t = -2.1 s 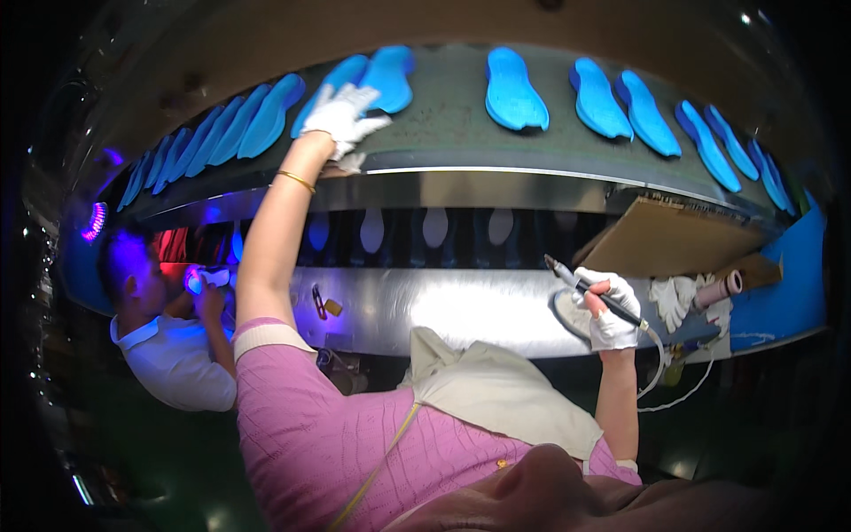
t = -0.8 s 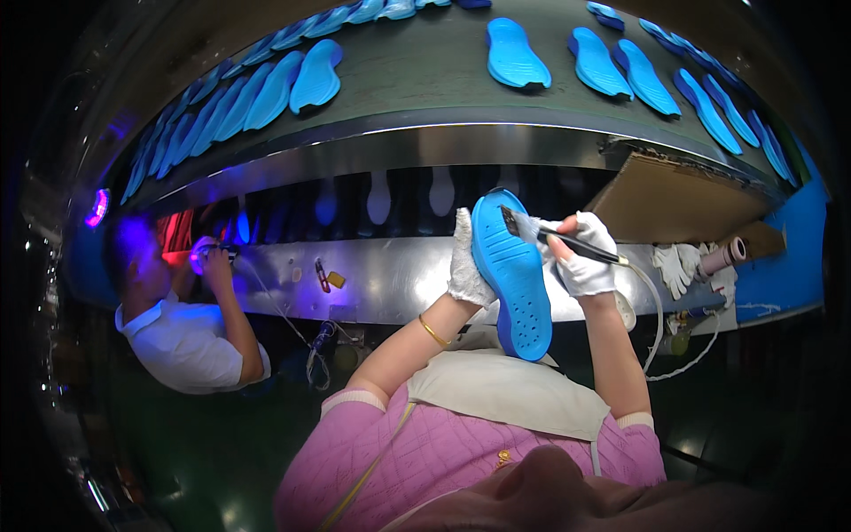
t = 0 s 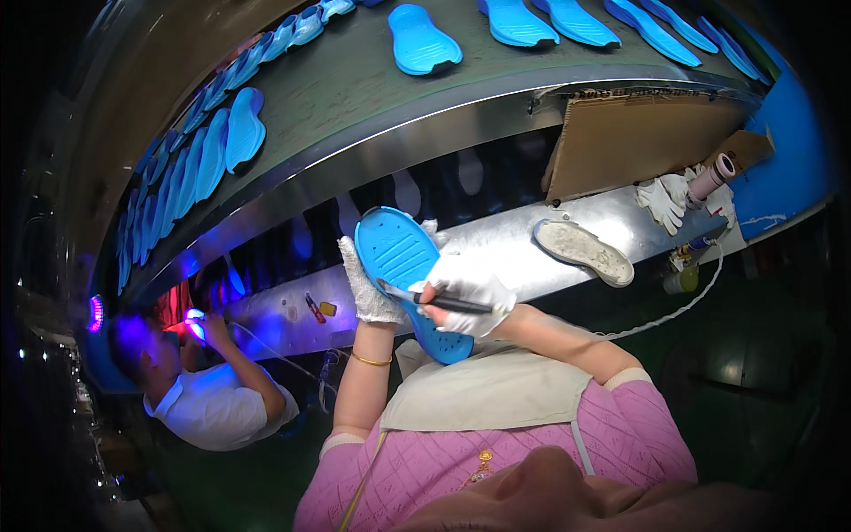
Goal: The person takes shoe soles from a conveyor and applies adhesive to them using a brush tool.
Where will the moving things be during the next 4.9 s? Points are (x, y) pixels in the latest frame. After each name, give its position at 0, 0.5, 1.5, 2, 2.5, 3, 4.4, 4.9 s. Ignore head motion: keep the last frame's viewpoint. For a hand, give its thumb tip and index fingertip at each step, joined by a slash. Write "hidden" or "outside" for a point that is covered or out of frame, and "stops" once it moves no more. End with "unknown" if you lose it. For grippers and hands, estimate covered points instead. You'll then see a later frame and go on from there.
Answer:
black-handled glue brush with hose: (436, 301) (482, 255) (482, 254) (493, 264) (507, 244) (518, 250) (531, 285) (480, 282)
blue shoe sole: (412, 283) (410, 233) (391, 195) (449, 202) (445, 214) (426, 280) (470, 277) (430, 197)
left hand: (336, 247)/(402, 222) (362, 246)/(430, 211) (337, 229)/(427, 159) (445, 163)/(466, 179) (441, 164)/(459, 181) (396, 225)/(457, 224) (410, 281)/(479, 261) (374, 227)/(448, 182)
right hand: (434, 300)/(432, 290) (463, 268)/(466, 259) (470, 270)/(474, 260) (478, 280)/(476, 273) (494, 262)/(493, 257) (507, 255)/(518, 240) (509, 293)/(515, 284) (469, 282)/(473, 276)

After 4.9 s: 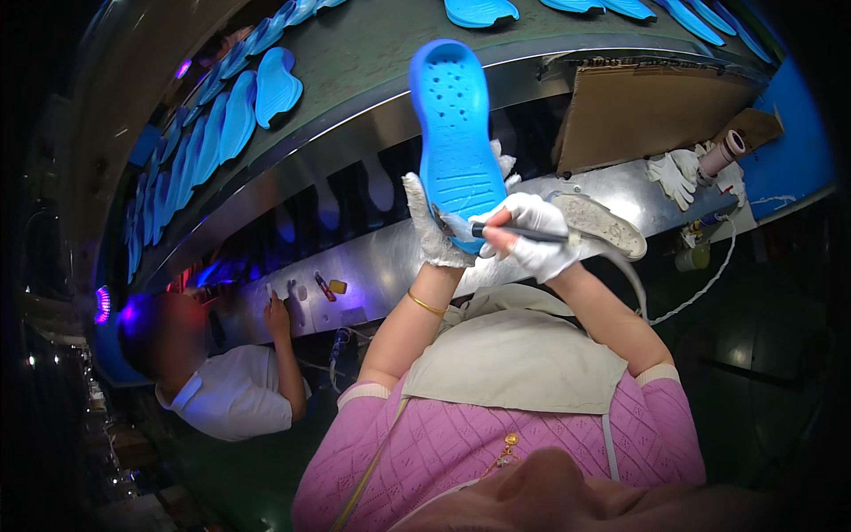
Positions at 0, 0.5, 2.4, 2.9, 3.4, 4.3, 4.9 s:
black-handled glue brush with hose: (505, 231) (517, 213) (572, 156) (591, 162) (599, 163) (643, 190) (669, 218)
blue shoe sole: (456, 146) (436, 133) (512, 148) (343, 35) (332, 41) stops
blue shoe sole: (480, 11) (480, 11) (480, 11) (480, 11) (480, 11) outside outside
blue shoe sole: (573, 4) (573, 4) (573, 4) (573, 4) (573, 4) (573, 4) outside
left hand: (401, 177)/(471, 139) (375, 167)/(450, 121) (468, 112)/(519, 124) (307, 54)/(354, 23) (277, 78)/(270, 54) outside (627, 3)/outside
right hand: (495, 231)/(498, 226) (502, 224)/(503, 215) (568, 171)/(573, 162) (583, 169)/(587, 157) (587, 167)/(593, 155) (633, 192)/(643, 184) (660, 216)/(669, 213)

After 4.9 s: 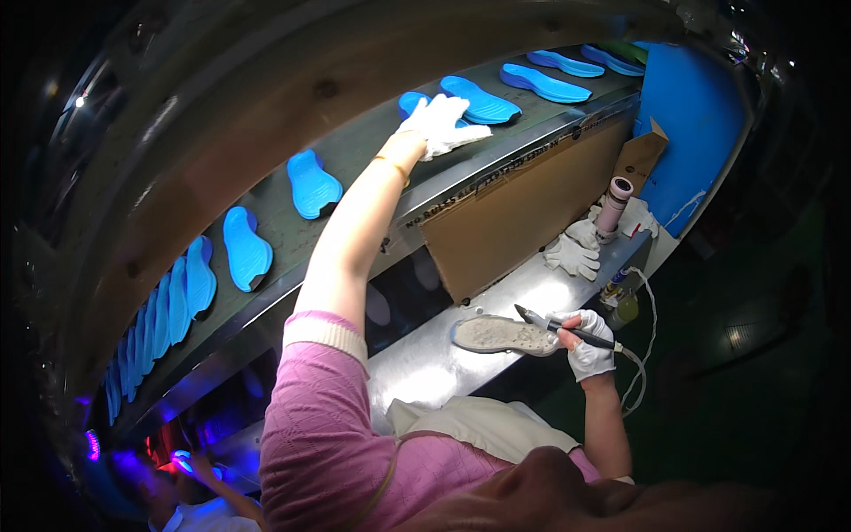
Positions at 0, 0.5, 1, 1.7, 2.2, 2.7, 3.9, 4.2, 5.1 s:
black-handled glue brush with hose: (568, 331) (542, 319) (451, 332) (442, 378) (405, 382) (370, 375) (382, 417) (364, 432) (378, 414)
blue shoe sole: (199, 275) (199, 275) (199, 275) (179, 343) (298, 465) (346, 439) (326, 423) (273, 413) (291, 384)
blue shoe sole: (425, 114) (365, 153) (295, 238) stops
left hand: (486, 133)/(461, 102) (388, 152)/(364, 127) (200, 326)/(179, 307) (183, 354)/(182, 345) (252, 416)/(289, 391) (301, 413)/(342, 377) (309, 413)/(350, 393) (259, 420)/(315, 367) (278, 387)/(329, 346)
right hand: (559, 334)/(567, 327) (534, 325)/(539, 315) (443, 336)/(446, 325) (436, 390)/(435, 378) (400, 390)/(403, 377) (358, 382)/(359, 368) (375, 427)/(375, 419) (357, 444)/(351, 437) (373, 429)/(369, 421)

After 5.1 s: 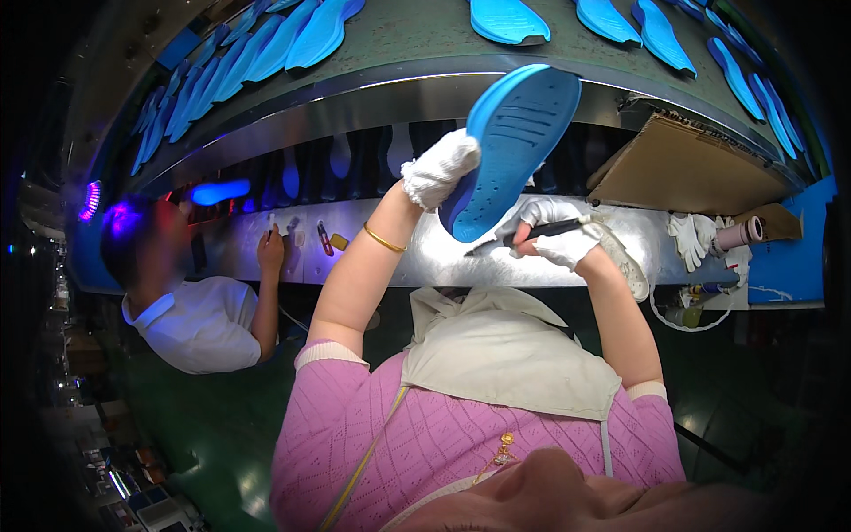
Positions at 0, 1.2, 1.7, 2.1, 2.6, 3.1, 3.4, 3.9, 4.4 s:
black-handled glue brush with hose: (529, 234) (555, 212) (539, 216) (527, 238) (519, 252) (519, 238) (507, 237) (519, 254) (510, 227)
blue shoe sole: (508, 149) (426, 197) (499, 212) (477, 189) (458, 173) (472, 128) (460, 111) (478, 108) (522, 174)
left hand: (471, 145)/(516, 136) (394, 141)/(468, 153) (455, 168)/(511, 172) (421, 154)/(493, 147) (390, 145)/(467, 133) (407, 154)/(491, 123) (394, 144)/(479, 108) (399, 111)/(492, 109) (491, 130)/(517, 155)
right hand: (513, 247)/(515, 236) (542, 221)/(552, 206) (525, 205)/(538, 194) (504, 233)/(514, 222) (506, 255)/(509, 244) (513, 239)/(520, 230) (497, 244)/(501, 234) (506, 266)/(508, 256) (499, 245)/(497, 236)

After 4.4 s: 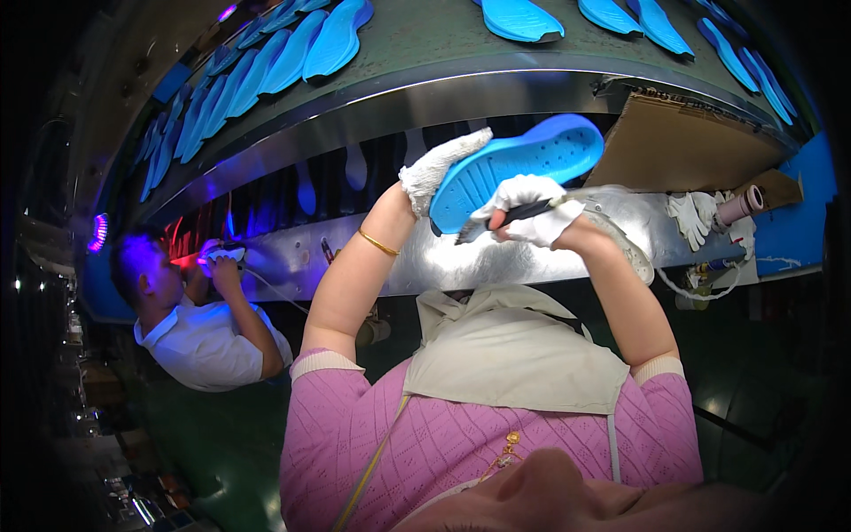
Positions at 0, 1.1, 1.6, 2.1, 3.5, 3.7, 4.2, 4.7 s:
black-handled glue brush with hose: (509, 217) (521, 259) (543, 183) (583, 189) (510, 193) (506, 191) (486, 276) (493, 267)
blue shoe sole: (516, 169) (495, 168) (490, 192) (391, 14) (411, 9) stops
blue shoe sole: (336, 39) (336, 39) (336, 39) (336, 39) (231, 95) (253, 176) (439, 310) (465, 314)
left hand: (481, 129)/(509, 152) (445, 168)/(514, 167) (438, 183)/(503, 183) (427, 76)/(434, 46) (168, 137)/(185, 114) (173, 172)/(206, 188) (390, 275)/(437, 256) (400, 283)/(451, 249)
right hand: (501, 236)/(498, 226) (504, 261)/(506, 245) (536, 189)/(538, 183) (578, 201)/(592, 185) (501, 205)/(508, 190) (498, 204)/(501, 191) (475, 281)/(485, 268) (474, 269)/(483, 261)

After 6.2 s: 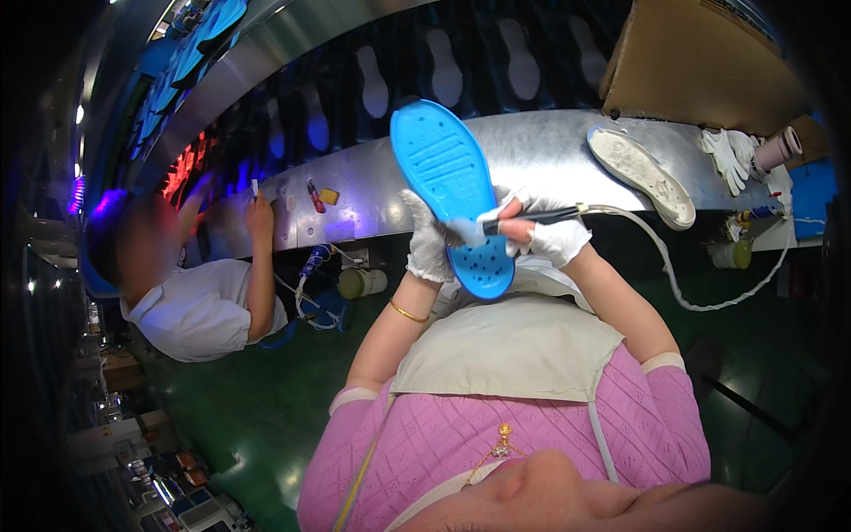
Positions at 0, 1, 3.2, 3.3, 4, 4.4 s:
black-handled glue brush with hose: (511, 223) (498, 200) (527, 183) (524, 173) (485, 228) (532, 171)
blue shoe sole: (452, 197) (398, 125) (477, 206) (476, 202) (427, 160) (455, 141)
left hand: (400, 194)/(466, 174) (358, 178)/(433, 103) (406, 173)/(469, 149) (406, 171)/(469, 147) (360, 147)/(427, 121) (381, 164)/(463, 129)
right hand: (497, 224)/(497, 216) (487, 216)/(489, 205) (498, 183)/(510, 160) (496, 184)/(507, 164) (475, 222)/(472, 208) (511, 175)/(518, 167)

